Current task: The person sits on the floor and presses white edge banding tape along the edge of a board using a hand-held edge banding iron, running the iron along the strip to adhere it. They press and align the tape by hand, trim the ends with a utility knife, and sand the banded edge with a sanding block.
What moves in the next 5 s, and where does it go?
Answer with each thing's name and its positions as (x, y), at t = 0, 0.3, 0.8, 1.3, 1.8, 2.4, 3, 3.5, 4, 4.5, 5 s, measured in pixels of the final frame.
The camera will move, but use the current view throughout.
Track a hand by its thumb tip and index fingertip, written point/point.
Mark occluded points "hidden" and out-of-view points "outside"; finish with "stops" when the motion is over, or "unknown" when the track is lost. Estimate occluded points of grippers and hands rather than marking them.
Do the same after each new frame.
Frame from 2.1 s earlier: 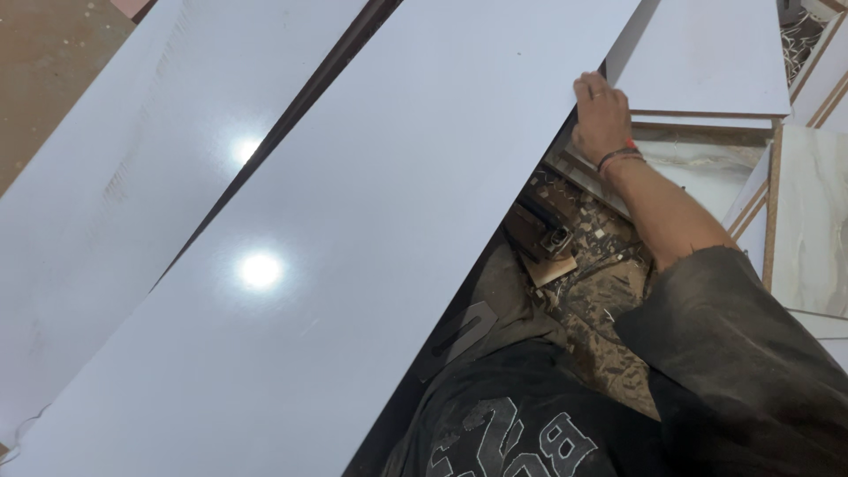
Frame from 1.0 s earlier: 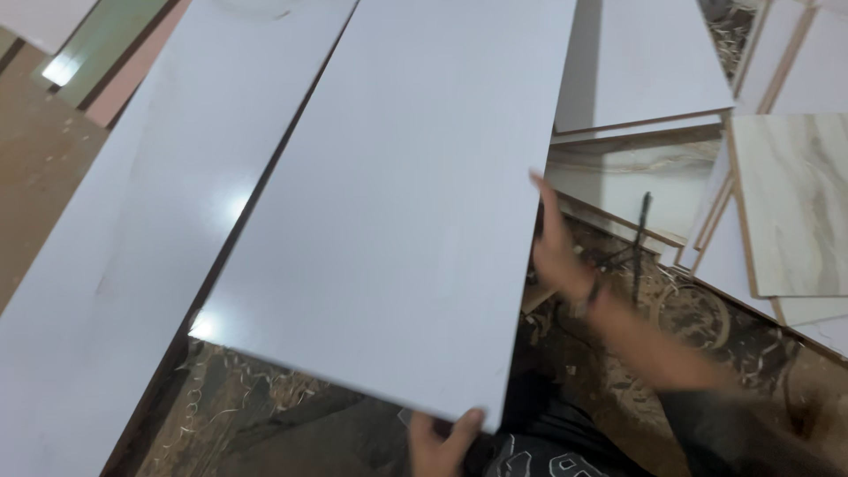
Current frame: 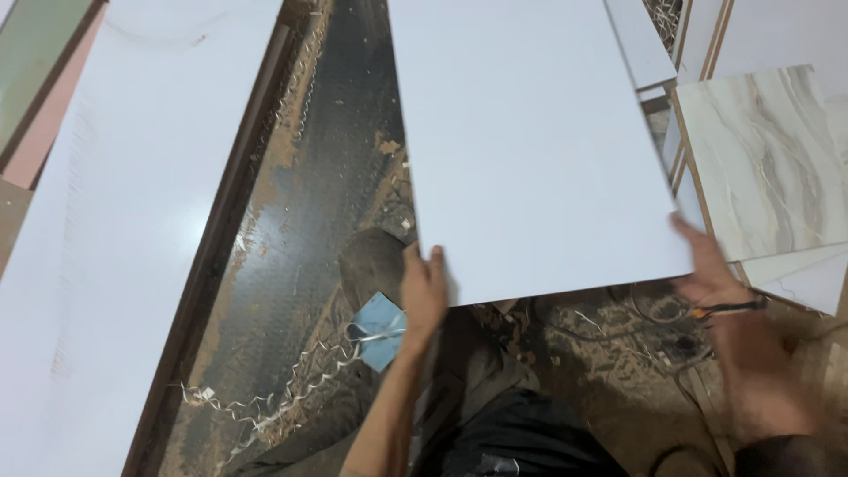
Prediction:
short white laminated board: (530, 133) (593, 89) (537, 76) stops
blue sanding pad: (379, 330) (379, 330) (379, 330) (379, 330) (253, 346) (391, 290) (389, 221) hidden hidden hidden hidden
curly white tape trimmings: (285, 391) (285, 391) (285, 391) (285, 391) (285, 391) (190, 455) outside outside outside outside hidden
left hand: (434, 247)/(422, 242) (505, 206)/(482, 182) (389, 306)/(383, 290) (238, 396)/(240, 388) (330, 392)/(307, 382) (298, 380)/(289, 371) (128, 430)/(120, 429) outside outside (264, 428)/(242, 413) (213, 422)/(190, 420)
right hand: (671, 210)/(649, 213) (802, 100)/(740, 111) (558, 130)/(559, 136) (363, 259)/(354, 244) (301, 321)/(279, 308) (404, 262)/(398, 245) (377, 214)/(368, 192) (287, 436)/(274, 444) (278, 356)/(275, 350) (278, 381)/(283, 381) unknown

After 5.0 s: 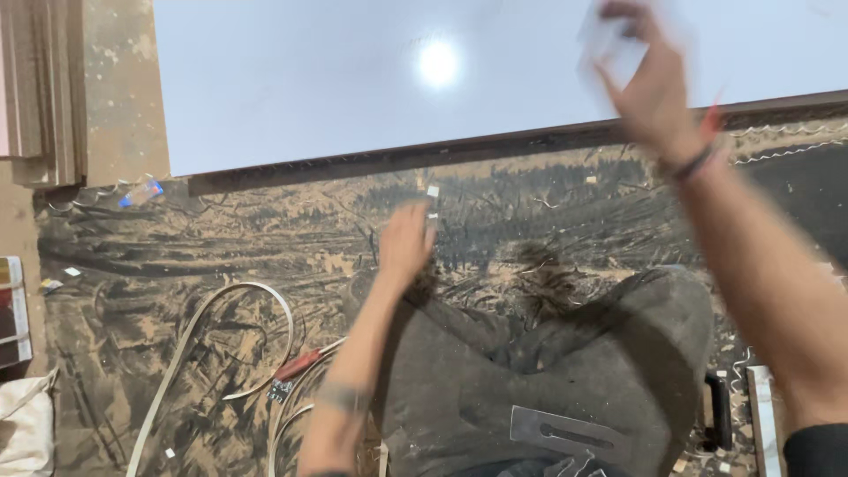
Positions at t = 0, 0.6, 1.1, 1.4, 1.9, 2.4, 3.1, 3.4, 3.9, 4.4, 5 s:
long white laminated board: (470, 66) (487, 62) (530, 112) (550, 140) (522, 243) (427, 329) (440, 201) (412, 221) (456, 301) (512, 295) (498, 297)
white edge banding tape: (232, 286) (232, 286) (232, 286) (232, 286) (232, 286) (232, 286) (207, 316) (246, 349) (417, 265) (466, 266) (603, 244)
left hand: (434, 221)/(426, 198) (380, 141)/(375, 146) (409, 205)/(410, 200) (392, 226)/(395, 221) (307, 320)/(311, 316) (241, 290)/(259, 289) (311, 333)/(296, 301) (322, 354)/(331, 326) (379, 334)/(375, 322) (418, 286)/(432, 253) (588, 257)/(591, 233)

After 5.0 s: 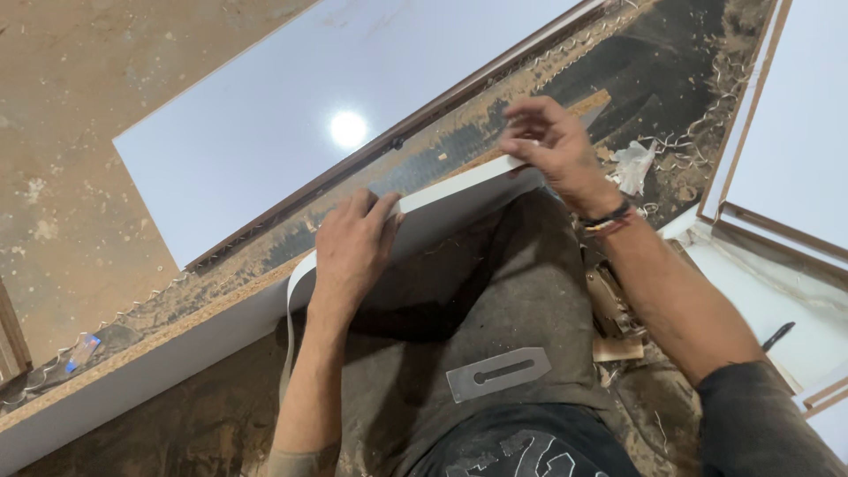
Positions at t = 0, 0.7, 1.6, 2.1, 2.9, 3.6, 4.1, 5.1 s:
long white laminated board: (311, 278) (337, 258) (374, 246) (383, 240) (362, 248) (318, 277) (297, 283) (323, 271)
white edge banding tape: (411, 203) (401, 198) (406, 198) (406, 198) (384, 207) (308, 233) (326, 235) (344, 231)
metal iron with black handle: (607, 294) (607, 294) (607, 294) (612, 290) (661, 91) (515, 143) (399, 200) (576, 102)
left hand: (401, 217)/(394, 199) (288, 247)/(290, 235) (536, 142)/(537, 137) (538, 141)/(539, 136) (537, 142)/(539, 136) (440, 187)/(427, 186) (324, 244)/(312, 235) (313, 255)/(303, 240)
right hand: (504, 148)/(502, 118) (586, 116)/(583, 97) (595, 117)/(594, 87) (605, 268)/(609, 269) (668, 8)/(661, 24) (492, 66)/(512, 73) (367, 127)/(391, 125) (587, 37)/(594, 53)

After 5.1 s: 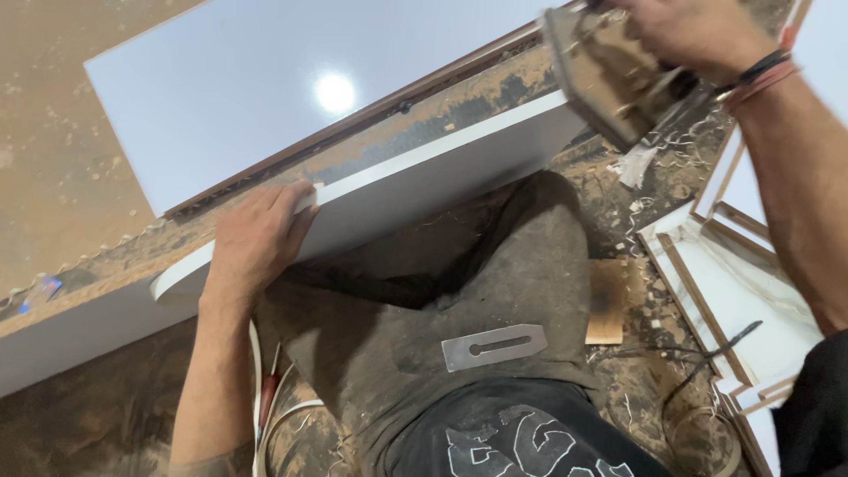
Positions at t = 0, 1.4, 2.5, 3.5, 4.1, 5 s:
long white laminated board: (325, 225) (275, 246) (276, 248) (265, 252) (296, 247) (323, 234)
white edge banding tape: (351, 184) (282, 218) (285, 220) (251, 233) (310, 214) (354, 195)
metal iron with black handle: (612, 73) (603, 66) (534, 100) (297, 218) (684, 70) (615, 287)
left hand: (315, 207)/(306, 190) (250, 238)/(236, 231) (242, 249)/(228, 234) (244, 247)/(230, 235) (239, 254)/(229, 239) (229, 254)/(216, 242)
right hand: (625, 9)/(627, 29) outside (547, 44)/(542, 35) (251, 164)/(282, 159) outside/(702, 22) (608, 142)/(630, 102)

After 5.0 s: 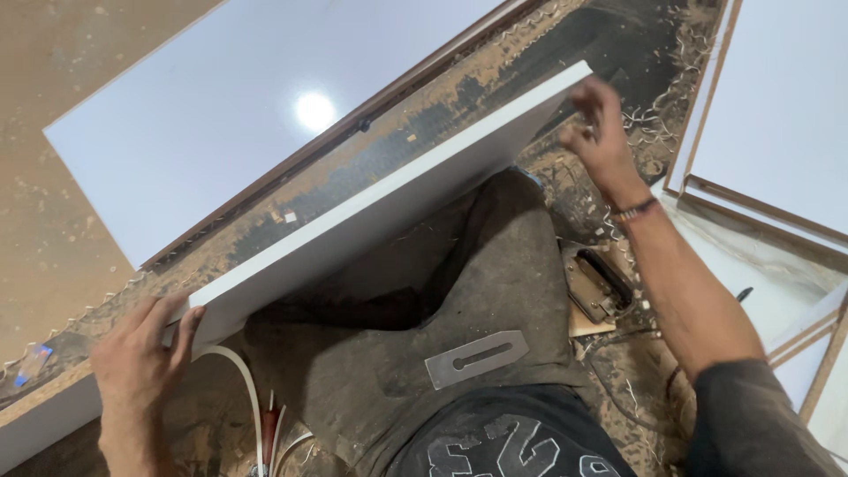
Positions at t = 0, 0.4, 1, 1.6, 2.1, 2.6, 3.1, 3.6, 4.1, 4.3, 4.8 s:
long white laminated board: (292, 272) (289, 273) (267, 284) (244, 297) (253, 297) (280, 274) (294, 275) (291, 266) (293, 266) (295, 263) (300, 261)
white edge banding tape: (318, 228) (315, 234) (276, 265) (251, 279) (227, 288) (299, 252) (313, 257) (316, 242) (327, 236) (329, 232) (335, 227)
left hand: (197, 307)/(183, 297) (204, 311)/(189, 301) (209, 312)/(197, 300) (214, 312)/(197, 303) (212, 310)/(197, 302) (215, 315)/(197, 290) (546, 155)/(526, 106) (317, 265)/(280, 209) (311, 270)/(284, 243) (314, 265)/(284, 242) (317, 264)/(285, 243)
right hand: (560, 142)/(579, 97) (552, 98)/(560, 74) (448, 99)/(444, 90) (466, 94)/(463, 102) (246, 299)/(200, 248) (526, 67)/(523, 17) (523, 69)/(514, 38) (432, 134)/(419, 75) (521, 112)/(501, 89) (577, 16)/(552, 5) (580, 79)/(588, 80)

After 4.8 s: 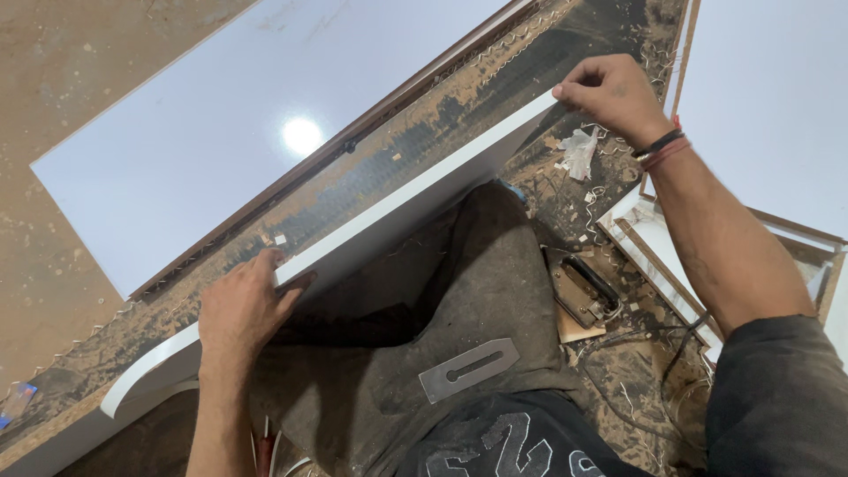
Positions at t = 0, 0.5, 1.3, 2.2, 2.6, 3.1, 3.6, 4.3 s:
long white laminated board: (292, 281) (289, 286) (281, 292) (277, 297) (277, 298) (288, 290) (290, 287) (311, 278)
white edge banding tape: (325, 245) (321, 248) (313, 260) (293, 271) (293, 274) (304, 269) (305, 263) (346, 246)
flat slotted metal blade: (468, 370) (468, 370) (468, 370) (470, 368) (454, 366) (446, 320) (197, 240) (295, 179)
left hand: (308, 283)/(275, 264) (308, 285)/(279, 261) (305, 287)/(280, 259) (429, 368)/(405, 350) (434, 381)/(426, 369) (446, 318)/(451, 304) (300, 231)/(326, 226) (393, 184)/(401, 183)
right hand: (554, 94)/(562, 95) (559, 87)/(563, 95) (503, 78)/(503, 63) (523, 78)/(517, 82) (516, 77)/(510, 90) (525, 72)/(515, 92) (521, 66)/(510, 96) (528, 57)/(505, 84)

